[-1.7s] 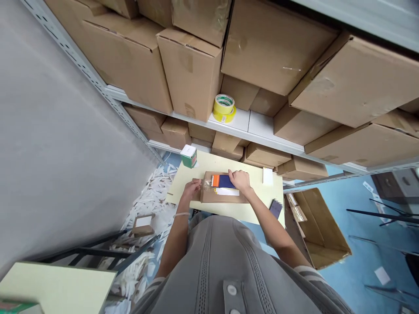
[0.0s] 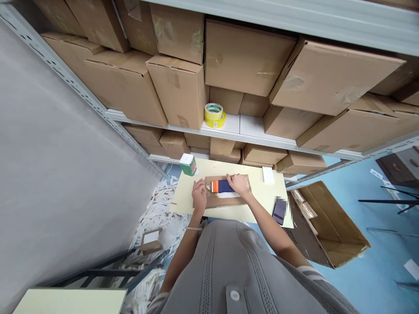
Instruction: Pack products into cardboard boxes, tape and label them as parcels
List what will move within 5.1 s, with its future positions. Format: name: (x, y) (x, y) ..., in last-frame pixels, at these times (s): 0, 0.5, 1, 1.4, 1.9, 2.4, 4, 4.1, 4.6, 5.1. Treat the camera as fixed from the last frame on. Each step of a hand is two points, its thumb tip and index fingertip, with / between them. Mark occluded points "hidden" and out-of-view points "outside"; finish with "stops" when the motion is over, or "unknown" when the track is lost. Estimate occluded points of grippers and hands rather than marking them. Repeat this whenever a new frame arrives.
orange and blue tape dispenser: (223, 186) (223, 186) (223, 185) (223, 185) (223, 185) (225, 184) (258, 186) (258, 186) (255, 170) (252, 152)
left hand: (203, 191)/(207, 194) (205, 191)/(208, 195) (206, 191)/(210, 197) (206, 192)/(210, 196) (208, 190)/(210, 178) (211, 186)/(209, 177) stops
right hand: (228, 175)/(232, 182) (228, 175)/(232, 182) (228, 175)/(232, 182) (228, 175)/(232, 182) (228, 175)/(232, 182) (228, 173)/(234, 181) (258, 179)/(261, 182) (258, 178)/(260, 181) unknown

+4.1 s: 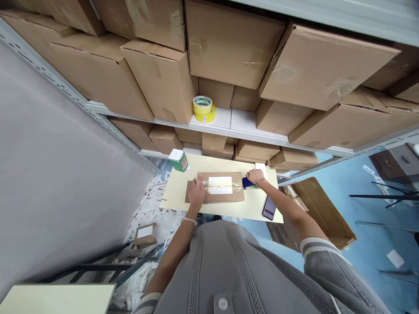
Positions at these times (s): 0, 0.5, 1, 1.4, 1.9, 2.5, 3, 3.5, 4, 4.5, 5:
cardboard shipping box with white labels: (220, 188) (219, 187) (220, 188) (219, 188) (219, 188) (218, 187) (218, 185) (225, 189) (223, 179) (219, 179) (218, 186)
orange and blue tape dispenser: (249, 182) (246, 167) (242, 149) (239, 132) (233, 118) stops
left hand: (201, 183)/(199, 174) (201, 182)/(199, 174) (201, 182)/(198, 173) (201, 183)/(198, 174) (200, 183)/(197, 173) (200, 181)/(193, 173) (200, 179)/(197, 175) (189, 176)/(200, 177) (183, 173)/(196, 173) (182, 175)/(195, 176) (185, 182)/(191, 181)

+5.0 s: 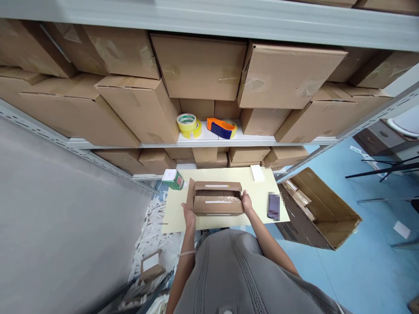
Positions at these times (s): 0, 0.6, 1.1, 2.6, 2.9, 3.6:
cardboard shipping box with white labels: (218, 198) (217, 199) (217, 197) (214, 201) (216, 207) (216, 215)
left hand: (183, 202)/(190, 199) (205, 199)/(207, 199) (215, 216)/(214, 213) (204, 205)/(197, 196) (197, 210)/(193, 198) (198, 232)/(190, 214)
right hand: (245, 188)/(242, 196) (237, 190)/(234, 189) (227, 187)/(231, 176) (229, 194)/(231, 181) (235, 201)/(239, 188) (239, 204)/(237, 194)

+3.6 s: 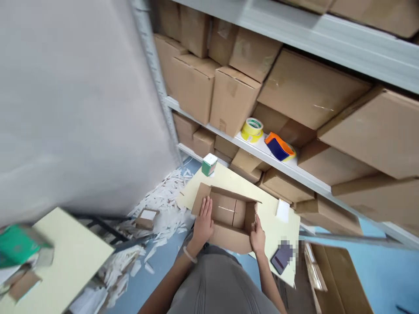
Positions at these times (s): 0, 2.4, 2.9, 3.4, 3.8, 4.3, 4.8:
cardboard shipping box with white labels: (229, 217) outside outside outside outside outside outside
left hand: (208, 219)/(211, 200) outside unknown
right hand: (254, 224)/(256, 214) outside/(19, 313) outside/(24, 306) outside/(27, 302) outside/(28, 300) outside/(38, 296) (45, 307)/(53, 281)

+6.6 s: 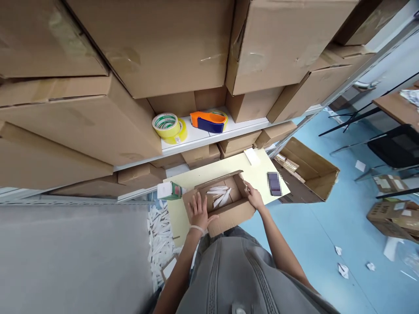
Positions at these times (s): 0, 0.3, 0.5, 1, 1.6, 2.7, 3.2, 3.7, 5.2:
cardboard shipping box with white labels: (222, 201) (223, 201) (224, 197) (222, 191) (223, 191) (228, 193) (228, 193) (228, 193) (225, 188)
green and white product carton: (170, 190) (170, 190) (170, 190) (170, 188) (166, 198) (224, 187) (222, 195) (223, 193) hidden
handful of white paper strips: (220, 195) (228, 197) (230, 196) (231, 190) (231, 190) (231, 190) (231, 190) (231, 190) hidden
left hand: (217, 213)/(205, 196) (220, 209)/(207, 194) (210, 200)/(197, 190) (178, 183)/(167, 176) (160, 194)/(148, 190) (209, 187)/(201, 184) unknown
right hand: (247, 190)/(245, 181) (248, 191)/(247, 185) (249, 189)/(246, 188) (247, 185)/(245, 185) (247, 185)/(245, 184) (243, 180)/(240, 186) (235, 190)/(235, 190) (237, 186)/(235, 182) (229, 195)/(226, 182)

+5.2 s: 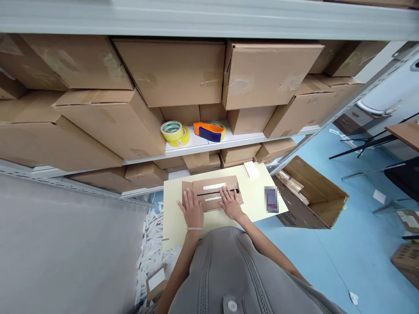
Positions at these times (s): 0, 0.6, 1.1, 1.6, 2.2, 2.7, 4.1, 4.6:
left hand: (199, 202)/(194, 190) (208, 200)/(200, 189) (212, 205)/(206, 193) (206, 203)/(201, 191) (192, 200)/(186, 195) (200, 203)/(190, 194) (205, 201)/(204, 192) (215, 203)/(212, 191)
right hand: (221, 203)/(220, 190) (220, 204)/(220, 191) (221, 204)/(220, 191) (222, 203)/(220, 193) (223, 206)/(225, 211) (222, 198)/(222, 187) (220, 195)/(220, 189) (218, 202)/(219, 190)

